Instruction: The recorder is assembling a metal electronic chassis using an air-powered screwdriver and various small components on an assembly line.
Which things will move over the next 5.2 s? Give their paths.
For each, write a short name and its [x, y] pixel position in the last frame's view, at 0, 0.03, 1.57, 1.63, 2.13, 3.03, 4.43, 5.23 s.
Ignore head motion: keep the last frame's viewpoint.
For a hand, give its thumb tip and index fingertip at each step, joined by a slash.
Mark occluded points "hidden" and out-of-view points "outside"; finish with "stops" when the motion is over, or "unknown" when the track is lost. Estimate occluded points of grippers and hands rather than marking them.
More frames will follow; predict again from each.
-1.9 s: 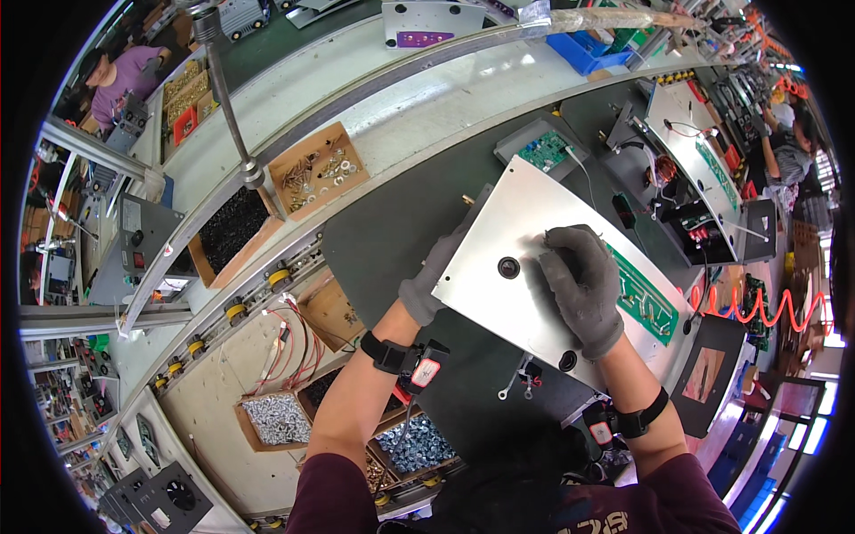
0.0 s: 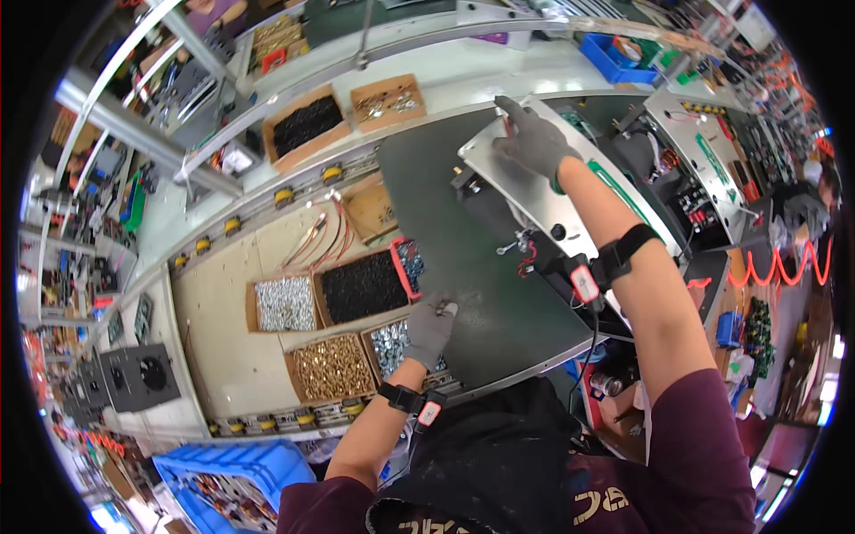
silver metal chassis with green circuit board: [561, 211] [561, 210] [632, 201] [618, 199] [632, 189] [655, 172] stops
dark green conveyor pallet: [501, 254] [502, 257] [544, 244] [544, 241] [581, 173] stops
off-white conveyor pallet: [154, 354] [154, 354] [154, 354] [154, 354] [154, 354] [156, 363] [346, 276] [387, 253]
red and black wire with white connector: hidden hidden hidden hidden hidden hidden [176, 355] [192, 303]
left hand: [449, 308]/[446, 299] [448, 313]/[446, 304] [459, 342]/[450, 343] [478, 338]/[465, 338] [486, 286]/[480, 284] [202, 391]/[202, 401] [290, 385]/[298, 388] [242, 317]/[230, 317]
right hand: [503, 142]/[499, 108] [499, 143]/[493, 111] [691, 305]/[691, 298] [704, 299]/[701, 292] unknown

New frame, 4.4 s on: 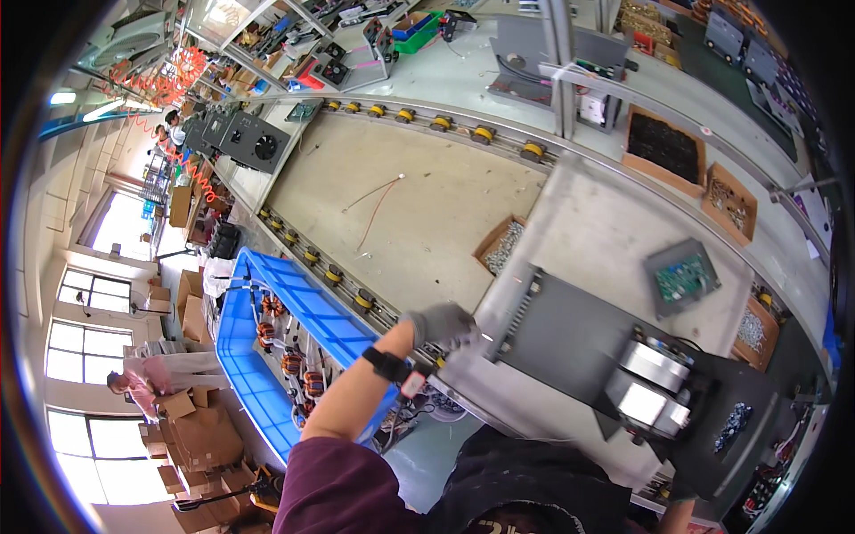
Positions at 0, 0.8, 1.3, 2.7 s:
off-white conveyor pallet: [601, 300] [636, 312] stops
red and black wire with white connector: [381, 200] [434, 169] [448, 220] [479, 301]
left hand: [473, 335]/[471, 339] [461, 220]/[447, 206] [442, 241]/[445, 236] [425, 344]/[427, 320]
right hand: [696, 438]/[694, 428] [749, 464]/[751, 456] unknown

